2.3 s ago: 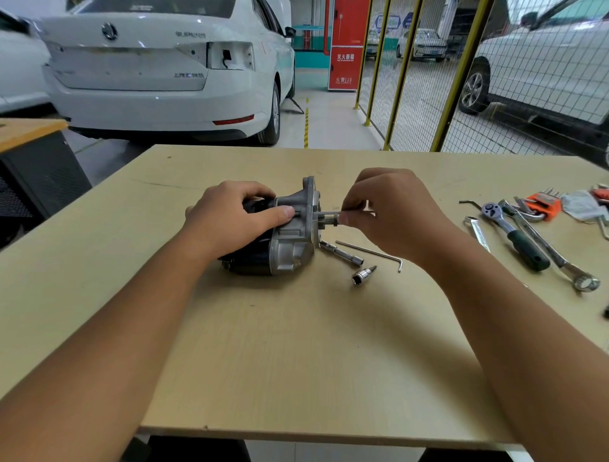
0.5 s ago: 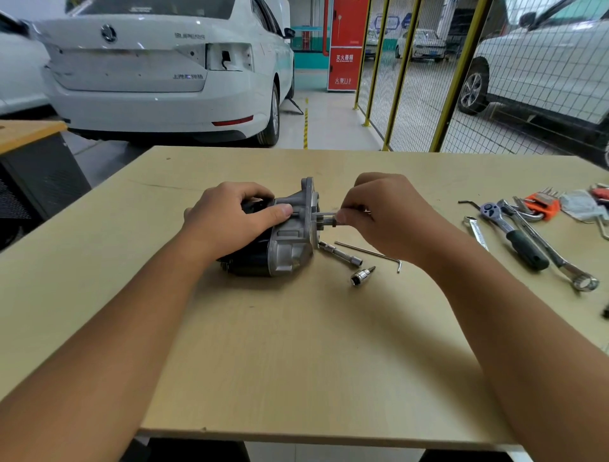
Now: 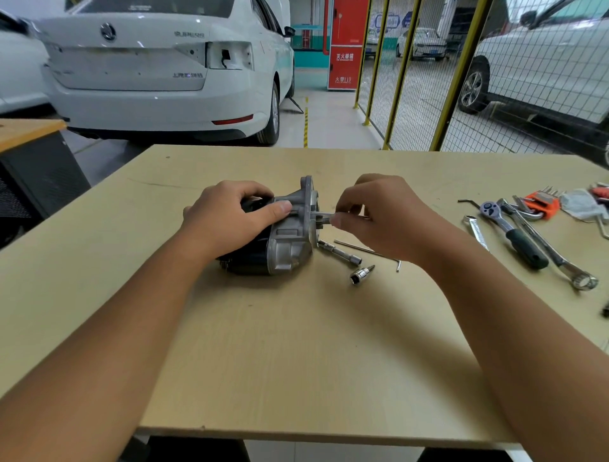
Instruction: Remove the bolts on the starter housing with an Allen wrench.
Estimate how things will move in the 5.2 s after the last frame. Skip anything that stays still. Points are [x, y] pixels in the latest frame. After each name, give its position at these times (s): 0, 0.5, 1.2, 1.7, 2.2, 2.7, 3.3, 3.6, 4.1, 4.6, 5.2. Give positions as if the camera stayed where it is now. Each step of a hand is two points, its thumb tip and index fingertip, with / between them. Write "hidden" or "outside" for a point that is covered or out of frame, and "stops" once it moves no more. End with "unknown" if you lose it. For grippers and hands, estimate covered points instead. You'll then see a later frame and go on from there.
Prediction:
left hand: [289, 199]/[278, 197] [291, 200]/[278, 197] [292, 199]/[279, 198] [294, 205]/[295, 189] [293, 204]/[295, 189] [293, 202]/[292, 187] [294, 201]/[293, 190] [293, 194]/[294, 173] [293, 196]/[296, 192] stops

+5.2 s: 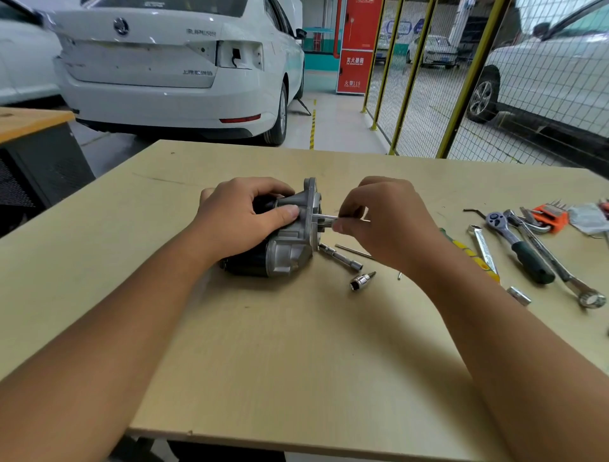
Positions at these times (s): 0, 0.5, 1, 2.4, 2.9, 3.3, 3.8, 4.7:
left hand: [297, 201]/[297, 189] [297, 203]/[297, 189] [296, 199]/[297, 191] [290, 205]/[282, 195] stops
right hand: [331, 221]/[340, 220] [337, 217]/[340, 216] [337, 215]/[339, 217] [338, 217]/[348, 218] [335, 219]/[342, 218] [335, 215]/[341, 216] [341, 215]/[346, 218] [341, 209]/[345, 221]

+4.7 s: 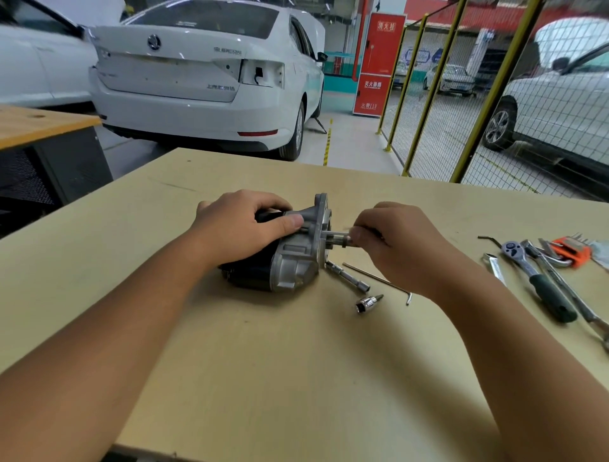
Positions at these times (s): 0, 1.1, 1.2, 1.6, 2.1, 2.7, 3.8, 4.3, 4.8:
right hand: [352, 228]/[355, 240] [347, 230]/[349, 243] [352, 233]/[352, 242] [346, 235]/[357, 238] [346, 240]/[354, 242] [344, 231]/[349, 237] [345, 238]/[353, 240] stops

